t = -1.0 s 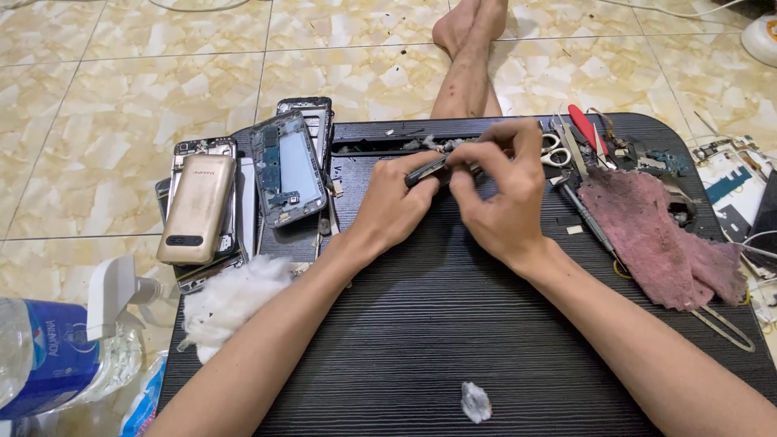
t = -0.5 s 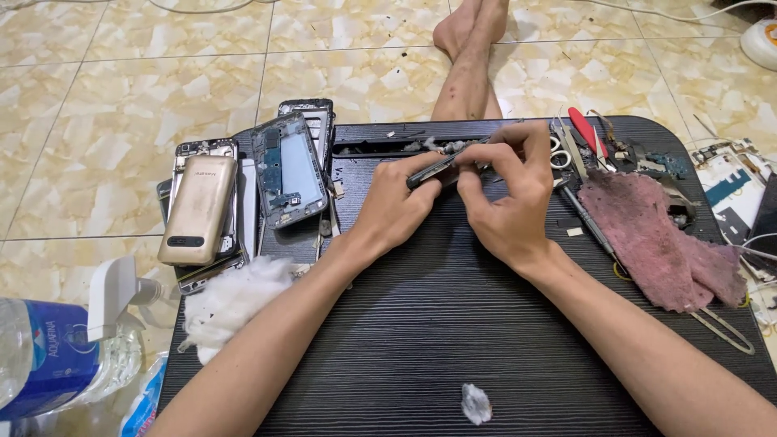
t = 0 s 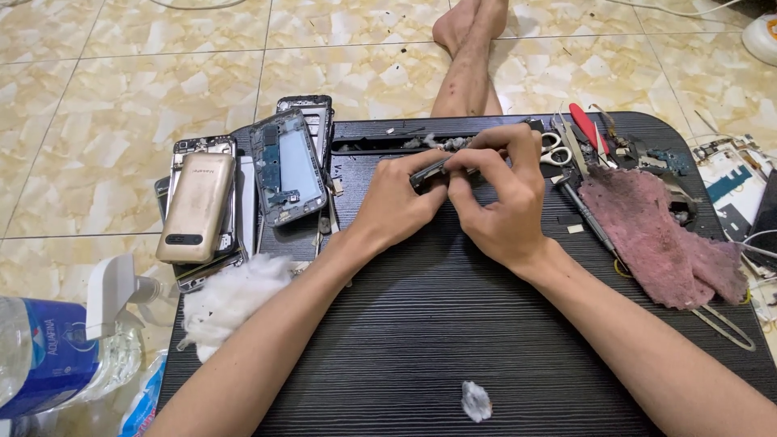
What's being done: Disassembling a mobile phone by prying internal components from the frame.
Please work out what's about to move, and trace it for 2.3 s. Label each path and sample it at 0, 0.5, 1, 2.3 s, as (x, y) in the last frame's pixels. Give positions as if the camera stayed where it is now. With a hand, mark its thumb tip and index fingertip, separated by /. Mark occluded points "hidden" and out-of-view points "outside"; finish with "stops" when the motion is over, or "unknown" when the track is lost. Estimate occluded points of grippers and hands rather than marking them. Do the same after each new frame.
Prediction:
left hand: (435, 184)/(459, 166) (441, 184)/(453, 185) (444, 177)/(445, 192) (442, 180)/(440, 195)
right hand: (456, 162)/(448, 164) (448, 167)/(439, 170) (453, 162)/(445, 166) (446, 168)/(428, 171)

